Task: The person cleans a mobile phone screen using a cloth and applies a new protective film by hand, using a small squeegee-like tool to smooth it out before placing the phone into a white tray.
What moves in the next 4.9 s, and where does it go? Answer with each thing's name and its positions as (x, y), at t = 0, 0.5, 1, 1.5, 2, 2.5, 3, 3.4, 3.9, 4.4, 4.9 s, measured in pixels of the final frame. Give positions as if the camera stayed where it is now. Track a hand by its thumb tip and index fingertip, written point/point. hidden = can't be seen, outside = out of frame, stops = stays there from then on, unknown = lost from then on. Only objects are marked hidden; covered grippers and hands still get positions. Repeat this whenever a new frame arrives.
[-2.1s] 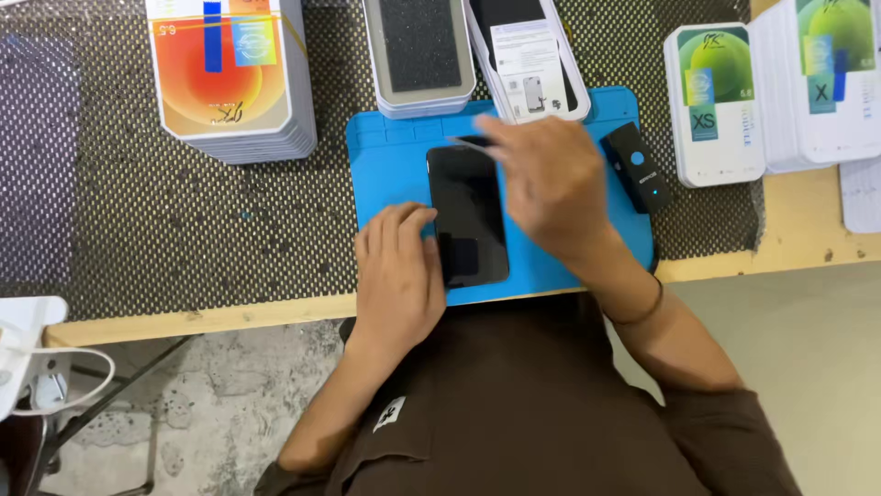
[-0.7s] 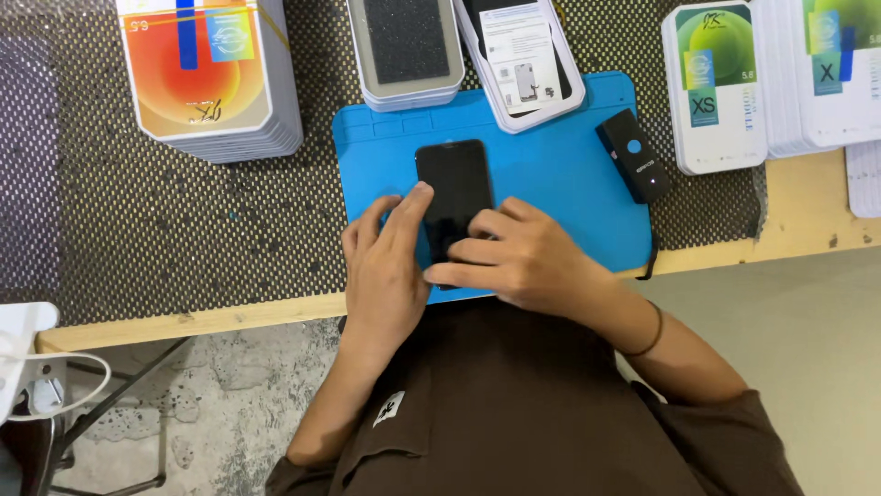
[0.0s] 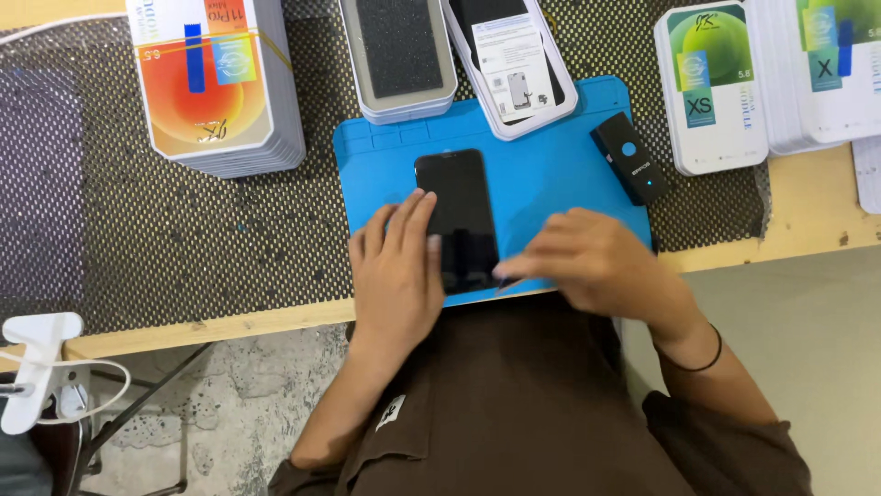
black phone screen module: (458, 220) (450, 208) (459, 223) (484, 242) (494, 243) (513, 244) (508, 246) (491, 254) (490, 254) (493, 254) (469, 247)
black squeegee with pale edge: (512, 282) (559, 217) (588, 213) stops
left hand: (432, 236)/(435, 197) (480, 251)/(438, 177) (419, 238)/(415, 188) (448, 233)/(456, 220) (454, 242)/(460, 260) (455, 246)/(467, 259) (454, 256)/(461, 238) (472, 249)/(479, 241) (469, 245)/(479, 237) (469, 248)/(478, 240) (445, 246)/(450, 243)
right hand: (532, 259)/(498, 279) (550, 210)/(542, 185) (527, 246)/(524, 187) (498, 250)/(501, 267) (477, 254)/(486, 215) (486, 245)/(505, 213) (488, 247)/(499, 217) (508, 243)/(489, 215) (505, 242)/(488, 229) (513, 251)/(492, 231) (528, 246)/(513, 206)

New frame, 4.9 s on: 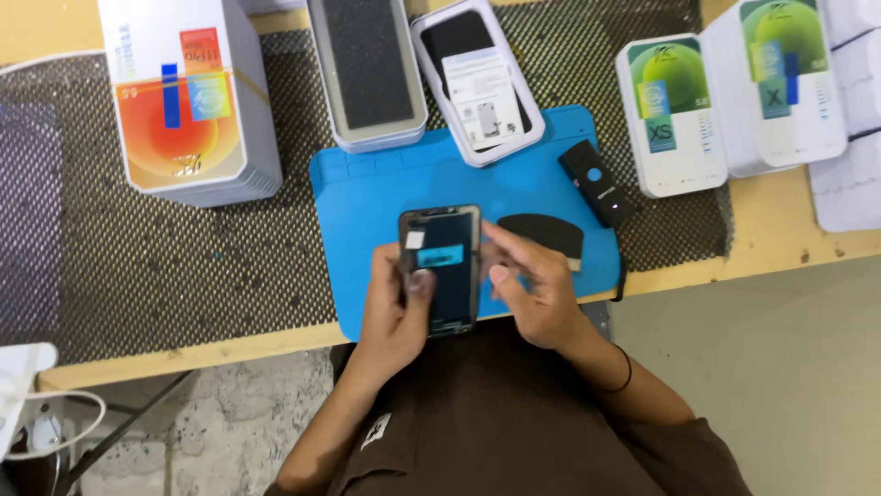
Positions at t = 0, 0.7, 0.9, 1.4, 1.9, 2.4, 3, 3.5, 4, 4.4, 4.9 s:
black phone screen module: (440, 270) (424, 242) (426, 240) (427, 242) (427, 246) (432, 259) (435, 288) (430, 318) (456, 133) (388, 59) (275, 179)
black handheld barcode scanner: (596, 183) (582, 206) (562, 271) (533, 306) (533, 244) (554, 212) stops
white tray with black foam: (478, 83) (478, 83) (478, 83) (478, 83) (478, 83) (478, 83) (478, 83) (478, 83) (478, 83) (479, 81) (462, 201)
white instruction leaflet: (482, 98) (482, 98) (482, 98) (482, 98) (482, 98) (482, 98) (482, 98) (482, 98) (482, 98) (482, 98) (468, 219)
left hand: (417, 269)/(423, 266) (414, 277)/(398, 233) (430, 277)/(407, 228) (432, 272)/(413, 222) (426, 273)/(408, 220) (385, 278)/(409, 231) (404, 269)/(424, 245) (433, 316)/(466, 267) (422, 147)/(463, 145) (378, 78)/(398, 59) (275, 224)/(278, 181)
right hand: (497, 268)/(482, 230) (577, 212)/(576, 194) (551, 291)/(554, 259) (524, 322)/(523, 296) (523, 263)/(524, 235) (488, 284)/(488, 260) (474, 314)/(454, 305) (454, 304)/(450, 301) (491, 112)/(488, 104) (523, 96)/(520, 79) (512, 228)/(511, 208)

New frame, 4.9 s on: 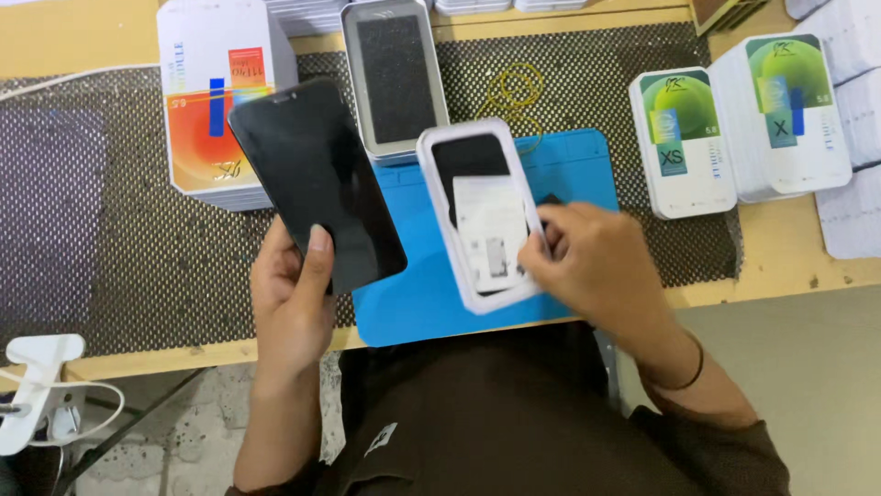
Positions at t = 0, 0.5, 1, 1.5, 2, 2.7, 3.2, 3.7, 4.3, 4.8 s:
black phone screen module: (318, 186) (366, 277) (384, 283) (458, 262) (495, 257) (471, 261) (442, 240) (445, 227) stops
white tray with black foam: (485, 215) (443, 258) (453, 260) stops
white instruction leaflet: (491, 231) (445, 277) (503, 233) (580, 293) (580, 297) (560, 298) (474, 265) (475, 259) (457, 285) (461, 270)
left hand: (316, 228)/(320, 188) (380, 303)/(385, 274) (415, 301)/(371, 238) (455, 290)/(407, 226) (464, 284)/(419, 227) (462, 282)/(422, 245) (452, 284)/(446, 244) (521, 359)/(498, 266) (427, 288)/(432, 280) (443, 289)/(448, 252)
right hand: (532, 242)/(532, 223) (448, 268)/(448, 221) (490, 231)/(507, 202) (558, 295)/(580, 267) (557, 298)/(574, 272) (541, 304)/(558, 272) (456, 264)/(468, 218) (506, 281)/(488, 270) (483, 313)/(474, 285) (468, 277)/(466, 260)

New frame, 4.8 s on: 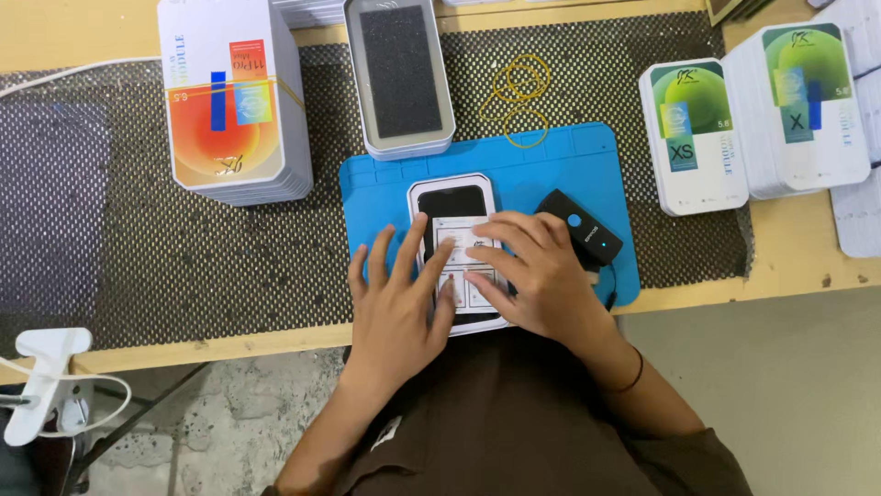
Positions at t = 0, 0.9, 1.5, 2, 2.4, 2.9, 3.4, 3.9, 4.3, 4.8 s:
white instruction leaflet: (464, 265) (465, 263) (440, 240) hidden hidden hidden hidden hidden hidden hidden
green and white X box lid, foam-lined: (399, 72) (408, 97) (501, 235) (461, 255) (461, 252) (462, 248) (769, 99) (828, 83) (824, 84) (825, 102)
left hand: (445, 283)/(451, 246) (413, 185)/(397, 179) (480, 343)/(435, 293) (461, 310)/(436, 254) (472, 322)/(439, 253) (401, 331)/(438, 272) (465, 276)/(479, 250) (484, 270)/(490, 255) (496, 269)/(506, 258) (503, 298)/(510, 274)
right hand: (470, 272)/(469, 254) (483, 288)/(478, 261) (539, 253)/(545, 205) (479, 266)/(485, 229) (480, 265)/(485, 233) (433, 323)/(484, 224) (741, 183)/(825, 85) (802, 124)/(861, 51) (800, 125)/(855, 56) (507, 310)/(500, 283)

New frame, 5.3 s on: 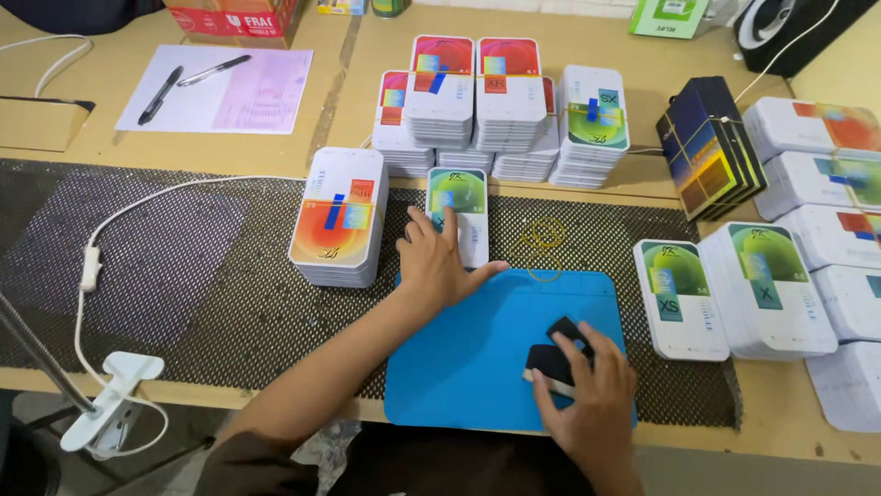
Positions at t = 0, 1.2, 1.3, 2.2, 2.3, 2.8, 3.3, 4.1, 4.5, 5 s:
black squeegee with pale edge: (549, 369) (569, 363) stops
black handheld barcode scanner: (571, 340) (612, 336) stops
green and white X box lid, foam-lined: (458, 214) (461, 352) (464, 351) (465, 352) (468, 352) (467, 351) (396, 340) (384, 324) stops
white tray with black foam: hidden hidden hidden hidden hidden hidden (468, 349) (471, 349) (479, 343) (490, 344)
black phone screen module: hidden hidden hidden hidden hidden hidden (468, 349) (471, 347) (484, 342) (446, 327)
left hand: (508, 268)/(445, 206) (503, 432)/(451, 339) (506, 426)/(453, 340) (509, 428)/(455, 349) (511, 423)/(459, 345) (510, 420)/(454, 346) (348, 391)/(357, 375) (476, 370)/(446, 350) (475, 367)/(468, 341) (414, 353)/(399, 327)
right hand: (535, 374)/(555, 337) (502, 384)/(498, 361) (503, 381)/(500, 366) (505, 390)/(504, 389) (506, 390)/(507, 392) (509, 388)/(513, 396) (492, 413)/(504, 389) (492, 422)/(501, 395) (494, 418)/(510, 393) (503, 408)/(494, 403)

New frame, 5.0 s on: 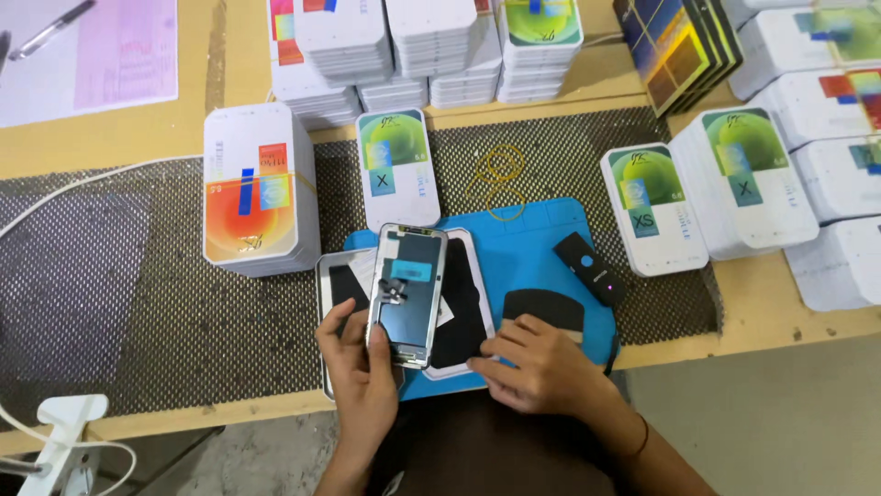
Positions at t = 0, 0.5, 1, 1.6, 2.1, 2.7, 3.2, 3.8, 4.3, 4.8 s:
green and white X box lid, foam-lined: (343, 289) (343, 289) (343, 289) (343, 289) (389, 319) (396, 197) (390, 162) (400, 157) stops
white tray with black foam: (457, 303) (483, 281) (484, 267) (469, 155) stops
black phone screen module: (406, 293) (372, 291) (367, 294) (370, 299) (296, 336) (345, 299) (351, 297) (473, 306) (521, 323) (531, 326)
white instruction leaflet: (363, 273) (363, 273) (363, 273) (363, 273) (363, 273) (363, 273) (363, 273) (430, 301) (463, 152) (470, 157)
left hand: (374, 332)/(353, 306) (345, 336)/(330, 325) (339, 340)/(330, 338) (344, 347)/(335, 346) (300, 383)/(290, 402) (333, 352)/(322, 357) (335, 345)/(324, 348) (421, 334)/(403, 328) (460, 164)/(458, 150) (449, 176)/(457, 164)
right hand: (482, 367)/(471, 365) (515, 350)/(490, 334) (515, 338)/(486, 323) (507, 206)/(485, 195) (397, 408)/(409, 387) (425, 253)/(437, 248) (418, 220)/(420, 218) (494, 302)/(484, 279) (547, 316)/(529, 285) (548, 311)/(535, 307)

